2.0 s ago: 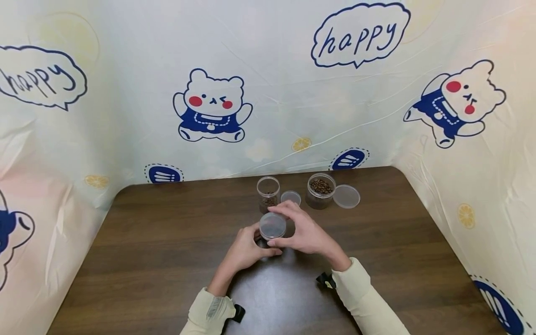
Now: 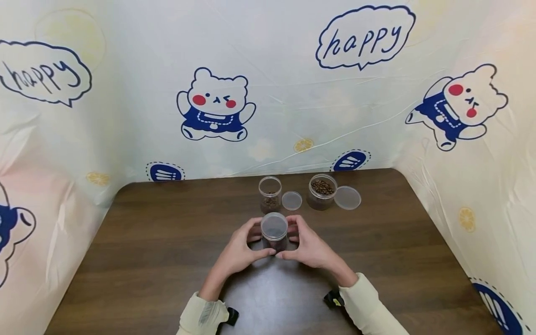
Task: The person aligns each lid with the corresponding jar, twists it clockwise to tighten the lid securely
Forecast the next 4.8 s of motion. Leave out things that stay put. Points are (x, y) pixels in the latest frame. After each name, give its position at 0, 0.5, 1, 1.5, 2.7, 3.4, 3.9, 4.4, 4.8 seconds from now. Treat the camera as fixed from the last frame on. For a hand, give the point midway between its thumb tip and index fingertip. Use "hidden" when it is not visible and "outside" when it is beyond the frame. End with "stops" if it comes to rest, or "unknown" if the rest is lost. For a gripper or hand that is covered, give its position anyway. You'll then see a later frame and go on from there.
clear plastic jar of coffee beans: (275, 239) (275, 239) (273, 238) (262, 232) (222, 209) (214, 201) stops
round translucent plastic lid: (274, 225) (275, 226) (272, 225) (260, 217) (218, 196) (209, 189) stops
left hand: (264, 235) (264, 236) (262, 235) (250, 228) (209, 207) (201, 200) (200, 201) stops
right hand: (273, 237) (270, 239) (268, 239) (257, 231) (218, 208) (210, 200) stops

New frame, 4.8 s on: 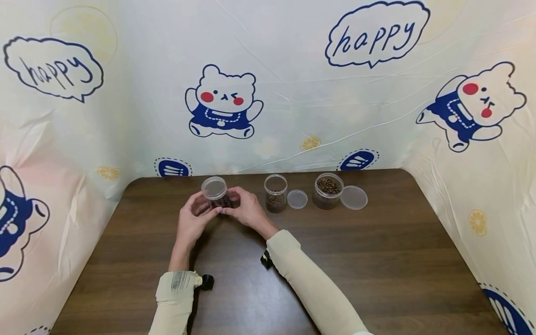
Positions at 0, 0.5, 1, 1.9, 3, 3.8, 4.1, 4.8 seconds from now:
left hand: (205, 200) (204, 199) (195, 191) (214, 184) (258, 192) (266, 193) (268, 193) (270, 191)
right hand: (216, 201) (216, 201) (221, 198) (264, 192) (285, 195) stops

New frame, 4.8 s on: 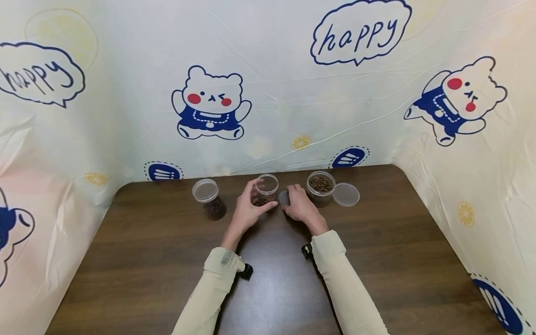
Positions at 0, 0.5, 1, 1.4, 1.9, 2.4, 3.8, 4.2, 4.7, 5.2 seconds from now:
clear plastic jar of coffee beans: (266, 191) (265, 190) (265, 196) (266, 204) (264, 223) (268, 235) stops
round translucent plastic lid: (284, 198) (284, 198) (284, 203) (288, 213) (288, 233) (292, 238) (298, 238) (300, 235) (297, 234) (291, 235)
left hand: (262, 191) (261, 190) (260, 195) (262, 204) (260, 223) (263, 236) stops
right hand: (278, 196) (277, 197) (276, 200) (280, 214) (281, 233) (286, 240) (295, 242) (293, 238) (288, 236) (279, 239)

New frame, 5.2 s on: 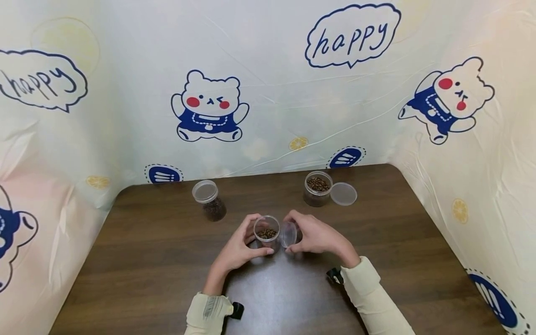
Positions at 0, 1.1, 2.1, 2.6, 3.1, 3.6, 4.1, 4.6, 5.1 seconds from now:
round translucent plastic lid: (289, 234) (274, 219) (267, 227) stops
right hand: (278, 238) (261, 222) (255, 231) (254, 232) (255, 233) (259, 227) stops

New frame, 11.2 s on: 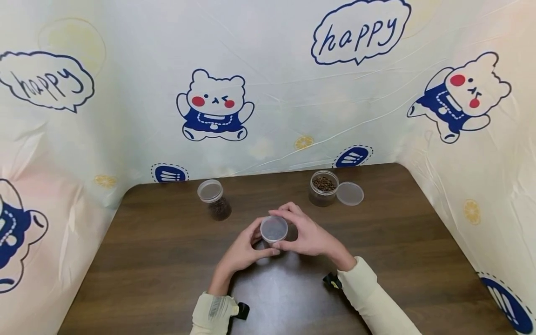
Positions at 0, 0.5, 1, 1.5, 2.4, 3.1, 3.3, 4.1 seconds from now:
clear plastic jar of coffee beans: (274, 240) (274, 239) (274, 239) (275, 241) (274, 240) (276, 234) (276, 228) (278, 206)
round translucent plastic lid: (274, 228) (274, 228) (274, 228) (274, 228) (273, 228) (275, 220) (275, 215) (277, 193)
left hand: (269, 236) (269, 237) (269, 236) (264, 236) (263, 234) (265, 226) (265, 221) (268, 198)
right hand: (263, 229) (263, 231) (264, 231) (265, 238) (271, 242) (271, 234) (272, 229) (273, 207)

